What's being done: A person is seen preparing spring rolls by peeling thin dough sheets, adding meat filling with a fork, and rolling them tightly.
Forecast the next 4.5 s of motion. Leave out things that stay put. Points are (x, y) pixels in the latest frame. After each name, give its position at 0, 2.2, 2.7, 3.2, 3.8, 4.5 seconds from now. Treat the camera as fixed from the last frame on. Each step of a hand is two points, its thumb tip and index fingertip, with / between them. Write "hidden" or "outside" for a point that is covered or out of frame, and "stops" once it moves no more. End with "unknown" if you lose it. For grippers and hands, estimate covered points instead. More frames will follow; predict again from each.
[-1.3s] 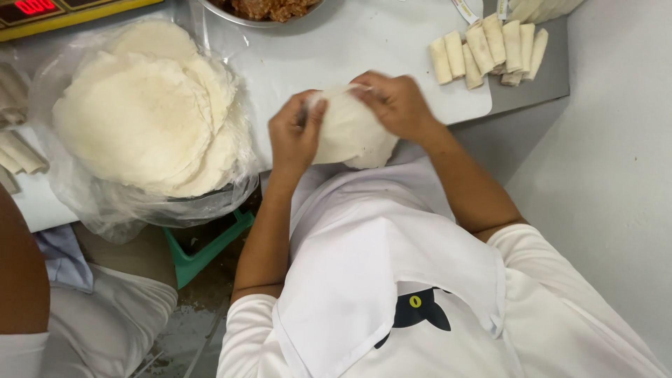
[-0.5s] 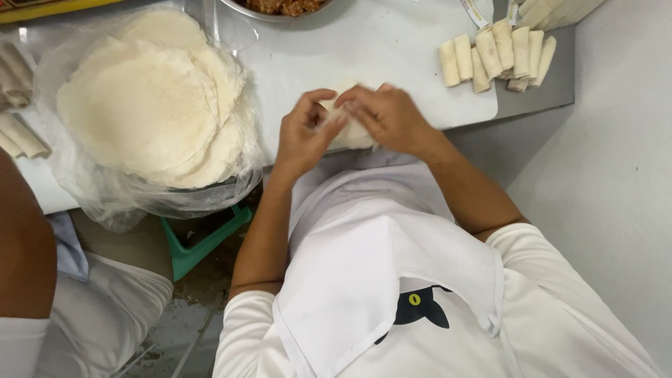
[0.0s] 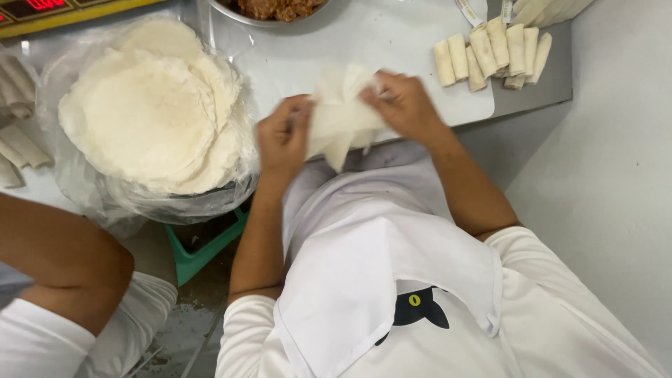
thin round dough wrapper: (342, 113) (339, 94) stops
metal fork: hidden hidden hidden hidden (367, 96) (373, 67)
left hand: (305, 107)/(312, 104) (373, 162)/(380, 121) (376, 167)/(389, 144) (349, 131)/(328, 96) (346, 140)/(323, 103) (344, 148)/(344, 127)

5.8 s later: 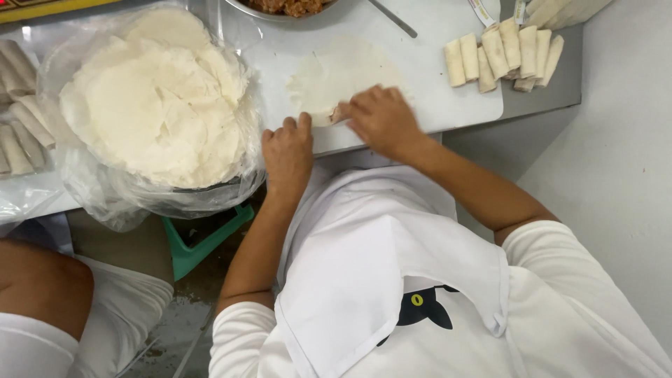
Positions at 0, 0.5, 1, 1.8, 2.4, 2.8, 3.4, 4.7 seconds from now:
thin round dough wrapper: (338, 86) (356, 83) (348, 95) (351, 107) (352, 94) (353, 98) (350, 87) (364, 116)
left hand: (304, 126)/(308, 117) (349, 119)/(356, 105) (340, 131)/(346, 116) (337, 141)/(346, 129) (343, 111)/(342, 104) (348, 112)/(350, 104) (337, 77)/(335, 80) (347, 98)/(348, 82)
right hand: (351, 113)/(349, 104) (376, 106)/(373, 99) (359, 135)/(349, 117) (364, 117)/(368, 80) (352, 107)/(353, 102) (350, 116)/(357, 101) (356, 76)/(357, 73) (361, 121)/(363, 98)

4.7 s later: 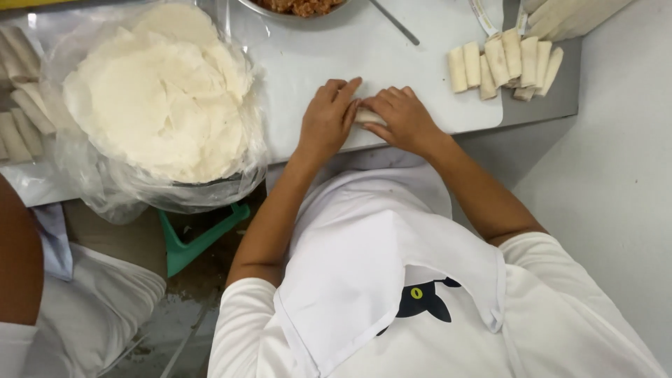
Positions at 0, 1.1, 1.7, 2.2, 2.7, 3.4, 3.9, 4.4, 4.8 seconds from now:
thin round dough wrapper: hidden (339, 92) (343, 116) (328, 77) (355, 91) stops
metal fork: (396, 22) (396, 22) (396, 22) (396, 22) (396, 22) (396, 22) (398, 64) (400, 93) (400, 110)
left hand: (351, 97)/(353, 80) (293, 84)/(299, 46) (344, 158)/(341, 147) (361, 138)/(364, 129) (328, 112)/(315, 87) (324, 120)/(313, 94) (374, 154)/(371, 115) (353, 127)/(343, 97) (362, 135)/(347, 95)
right hand: (364, 120)/(367, 98) (379, 65)/(381, 36) (364, 149)/(358, 144) (437, 65)/(407, 63) outside (354, 59)/(362, 22) unknown

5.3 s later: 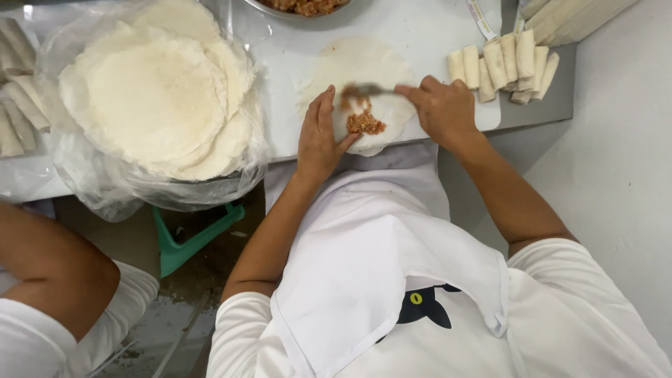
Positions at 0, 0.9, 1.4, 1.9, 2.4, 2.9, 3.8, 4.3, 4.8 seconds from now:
thin round dough wrapper: (357, 94) (355, 81) (357, 78) (372, 79) (357, 75) (360, 107) (361, 126) (359, 108) (361, 100)
metal fork: (373, 90) (433, 4) stops
portion of meat filling: (364, 123) (360, 109) (358, 102) hidden hidden hidden hidden hidden hidden
left hand: (360, 131)/(332, 89) (355, 118)/(355, 109) (319, 115)/(320, 111) (358, 110)/(365, 93) (349, 107)/(350, 97) (342, 135)/(367, 121) (340, 144)/(359, 126) (347, 143)/(357, 126) (354, 127)/(358, 119)
right hand: (416, 92)/(396, 88) (362, 118)/(358, 107) (385, 107)/(383, 83) (404, 102)/(397, 89) (371, 109)/(362, 92) (366, 102)/(363, 49) (346, 111)/(335, 65) (366, 154)/(361, 120) (364, 128)/(362, 116)

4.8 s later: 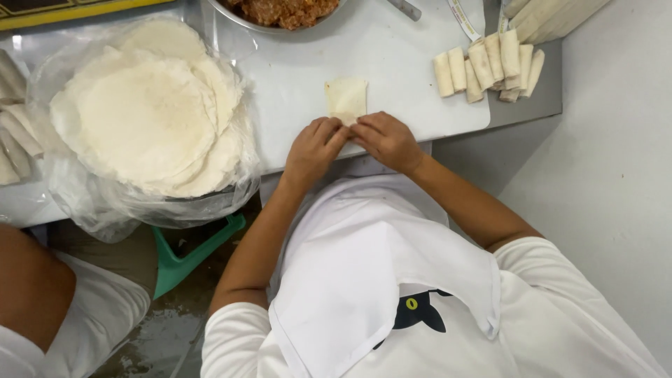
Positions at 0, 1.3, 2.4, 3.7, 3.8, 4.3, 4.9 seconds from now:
bunch of dough wrappers: hidden hidden hidden (333, 89) (328, 83) (327, 96) (326, 103)
left hand: (342, 132)/(346, 124) (342, 109)/(342, 95) (340, 97)/(338, 95) (328, 151)/(311, 126) (322, 141)/(312, 123) (311, 138)/(302, 119) (278, 116)/(286, 107)
right hand: (352, 133)/(349, 121) (347, 108)/(346, 91) (350, 113)/(349, 94) (343, 151)/(344, 132) (339, 137)/(333, 133) (329, 120)/(325, 119) (348, 107)/(344, 105)

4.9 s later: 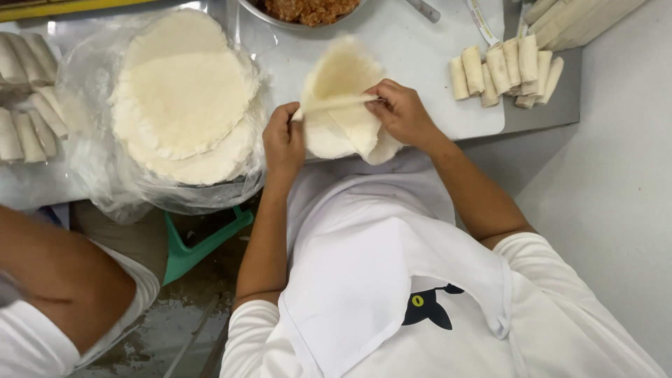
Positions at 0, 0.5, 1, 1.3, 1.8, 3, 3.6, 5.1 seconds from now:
bunch of dough wrappers: (344, 105) (341, 113) (363, 127) (354, 130) (372, 87) (368, 131) (358, 118) (357, 124)
left hand: (297, 115)/(305, 107) (293, 115)/(297, 104) (326, 104)/(328, 98) (340, 112)/(325, 86) (247, 121)/(274, 75) (354, 127)/(353, 127) (339, 106)/(339, 87) (328, 99)/(323, 116)
right hand: (366, 110)/(362, 108) (367, 82)/(367, 86) (369, 99)/(372, 85) (362, 115)/(354, 105) (410, 131)/(412, 105) (361, 119)/(369, 106) (391, 115)/(402, 86) (405, 103)/(408, 93)

